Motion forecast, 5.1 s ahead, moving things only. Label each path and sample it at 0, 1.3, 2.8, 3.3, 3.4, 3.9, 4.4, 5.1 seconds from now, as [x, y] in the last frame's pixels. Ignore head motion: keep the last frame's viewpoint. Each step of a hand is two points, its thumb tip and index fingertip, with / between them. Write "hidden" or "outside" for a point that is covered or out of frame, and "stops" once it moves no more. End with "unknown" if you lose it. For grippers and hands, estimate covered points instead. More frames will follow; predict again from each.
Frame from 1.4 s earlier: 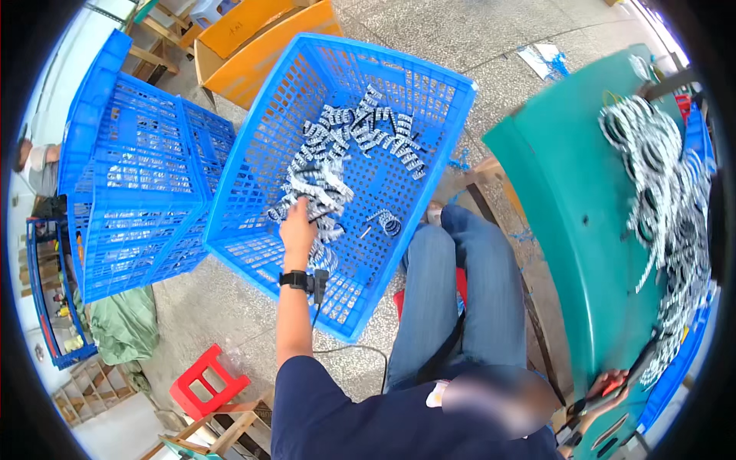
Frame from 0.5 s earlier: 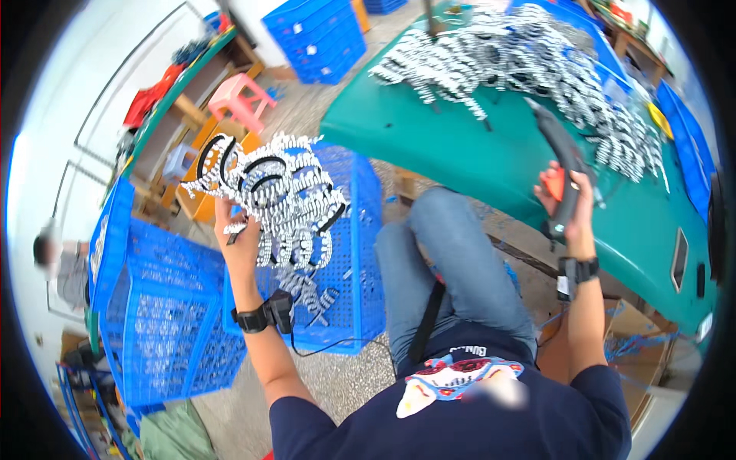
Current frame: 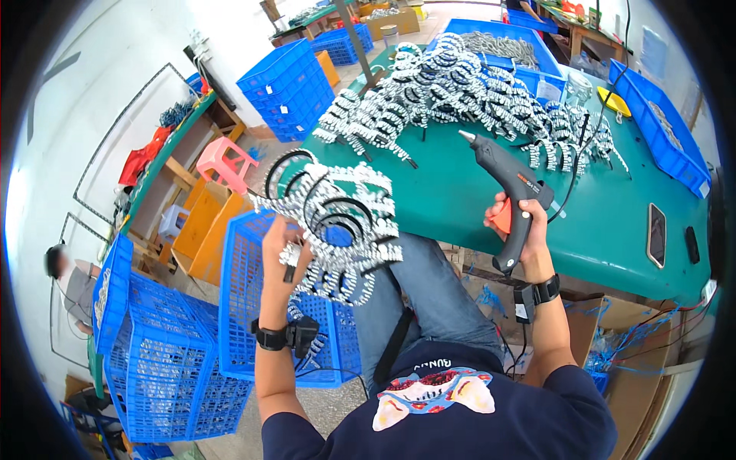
black hot glue gun: [514, 178] [525, 179] [528, 183] [528, 182] [525, 185] [489, 215] [486, 224] [499, 228]
bunch of beaded black-and-white spiral strips: [336, 224] [418, 312] [438, 298] [447, 299] [445, 300] [437, 294] [434, 304] [437, 285]
left hand: [305, 239]/[298, 220] [396, 305]/[384, 266] [458, 262]/[456, 256] [433, 273]/[429, 269] [428, 273]/[424, 271] [410, 283]/[414, 280] [431, 256]/[434, 244] [442, 236]/[436, 226]
right hand: [525, 202]/[498, 195] [538, 203]/[508, 194] [538, 201]/[508, 191] [539, 203]/[510, 197] [540, 208]/[513, 206] [507, 246]/[476, 238] [504, 252]/[475, 247] [516, 250]/[491, 252]

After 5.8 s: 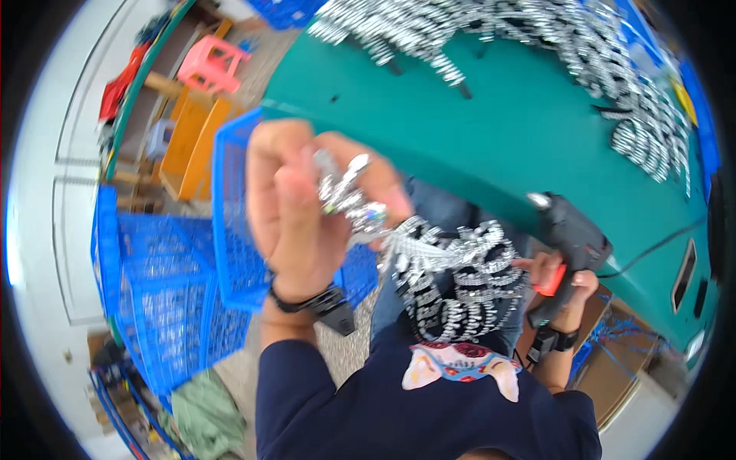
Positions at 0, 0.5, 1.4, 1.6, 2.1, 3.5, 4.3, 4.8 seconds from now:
black hot glue gun: [573, 236] [566, 244] [559, 242] [556, 244] [594, 239] [598, 233] [579, 256] [664, 263]
bunch of beaded black-and-white spiral strips: [460, 282] [483, 280] [465, 282] [465, 282] [465, 282] [465, 282] [473, 291] [456, 295]
short white beaded trim piece: [351, 201] [411, 113] [303, 65] stops
beaded black-and-white spiral strip: hidden hidden hidden hidden hidden hidden [524, 251] [543, 242]
left hand: [259, 175]/[309, 158] [363, 53]/[393, 58] [287, 66]/[277, 61] [318, 73]/[296, 53] [373, 184]/[374, 164] [432, 228]/[434, 211] [466, 244]/[468, 239] [447, 276]/[436, 258]
right hand: [583, 277]/[552, 273] [579, 285]/[549, 274] [570, 283]/[539, 280] [568, 284]/[537, 279] [595, 286]/[557, 279] [599, 281]/[567, 263] [578, 303]/[552, 280] [646, 310]/[642, 283]

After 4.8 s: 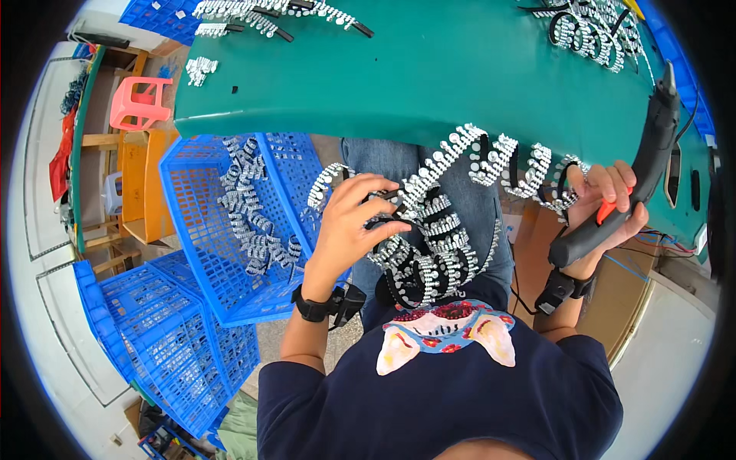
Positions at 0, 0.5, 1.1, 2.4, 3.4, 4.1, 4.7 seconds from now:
black hot glue gun: [652, 155] [676, 225] [669, 134] [588, 46] [541, 199] stops
beaded black-and-white spiral strip: [500, 163] [533, 173] [517, 127] [484, 54] [495, 52] stops
left hand: [407, 230]/[388, 214] [413, 215]/[392, 211] [415, 226]/[399, 174] [419, 124]/[434, 113] [444, 126]/[452, 117] [458, 122]/[457, 115] [462, 124]/[460, 115]
right hand: [646, 213]/[632, 183] [691, 246]/[693, 212] [665, 188]/[648, 157] [597, 97]/[555, 60] [542, 242]/[534, 219] [542, 239]/[535, 219] [543, 234]/[540, 215]

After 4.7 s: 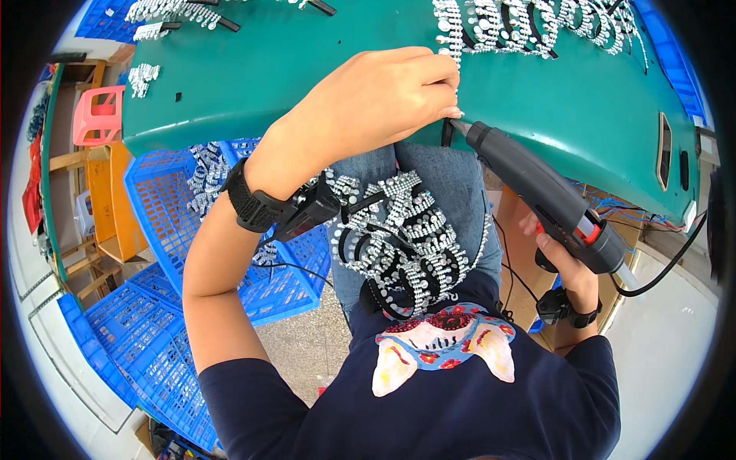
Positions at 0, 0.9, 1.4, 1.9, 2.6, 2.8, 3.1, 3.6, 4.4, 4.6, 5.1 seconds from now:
black hot glue gun: [543, 193] [546, 195] [556, 208] [605, 149] [599, 143] [598, 143] [606, 141] [607, 135] [605, 137] [605, 139] [599, 135]
beaded black-and-white spiral strip: [488, 28] [487, 25] [487, 27] [479, 26] [474, 25] [473, 24] [481, 27] stops
left hand: [447, 114]/[444, 103] [446, 114]/[445, 102] [440, 111]/[442, 105] [440, 116]/[434, 105] [440, 118]/[435, 101] [439, 115]/[433, 100] [440, 97]/[450, 93] [76, 117]/[93, 156] [439, 122]/[433, 89] [429, 125]/[425, 90] [157, 147]/[167, 185]
right hand: [540, 232]/[537, 211] [532, 234]/[539, 215] [548, 254]/[543, 225] [600, 217]/[573, 184] [595, 209]/[568, 174] [597, 206]/[571, 176] [603, 205]/[577, 174] [603, 197]/[576, 166] [601, 197]/[572, 165] [600, 197]/[573, 166] [592, 197]/[568, 149]

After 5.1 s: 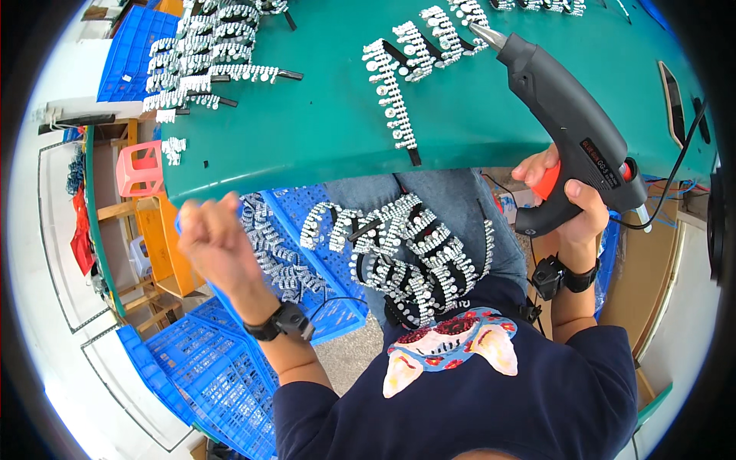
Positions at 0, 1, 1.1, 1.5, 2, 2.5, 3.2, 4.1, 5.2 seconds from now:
black hot glue gun: [568, 115] [564, 38] [561, 36] [553, 33] [542, 30] [536, 28] [551, 44] [581, 51] [585, 98]
beaded black-and-white spiral strip: [414, 51] [414, 51] [414, 51] [414, 51] [414, 51] [414, 51] [414, 51] [334, 7] [402, 106]
left hand: [192, 212]/[204, 237] [291, 184]/[297, 170] [289, 179]/[297, 163] [282, 170]/[300, 143] [262, 163]/[285, 192] [270, 178]/[289, 196] [201, 211]/[183, 202] [330, 72]/outside [437, 84]/[413, 66]
right hand: [572, 186]/[540, 140] [587, 95]/[548, 77] [586, 96]/[548, 77] [579, 91]/[543, 75] [565, 88]/[530, 73] [560, 80]/[526, 68] [568, 99]/[533, 84] [601, 113]/[563, 90] [598, 160]/[559, 133]

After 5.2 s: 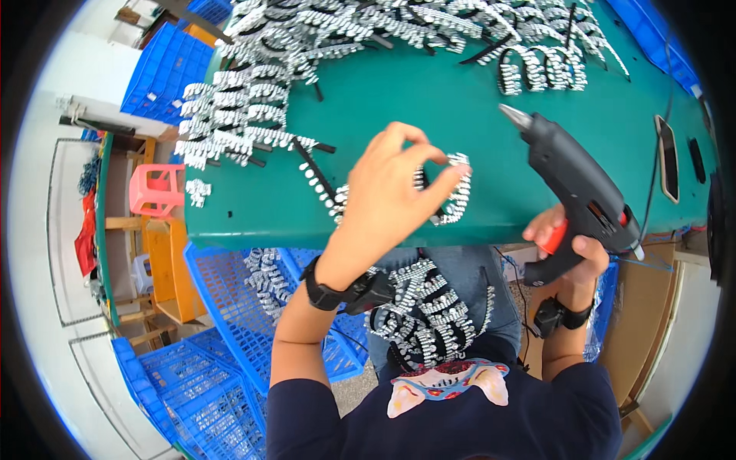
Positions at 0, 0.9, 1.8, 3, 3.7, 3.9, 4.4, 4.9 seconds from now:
black hot glue gun: [578, 184] [573, 245] [570, 270] [573, 267] [572, 266] [569, 274] [584, 210] [569, 142]
beaded black-and-white spiral strip: [423, 190] [438, 219] [400, 198] [384, 192] [380, 190] [380, 190] [379, 194] [425, 208]
left hand: [455, 174]/[436, 155] [468, 224]/[470, 198] [465, 244]/[474, 239] [471, 231]/[478, 227] [471, 230]/[478, 226] [472, 228]/[479, 223] [465, 225]/[466, 185] [463, 215]/[465, 150]
right hand: [584, 239]/[554, 215] [572, 296]/[559, 257] [581, 316]/[567, 289] [575, 313]/[569, 283] [572, 312]/[569, 286] [569, 315]/[572, 289] [573, 261]/[569, 230] [578, 200]/[549, 180]

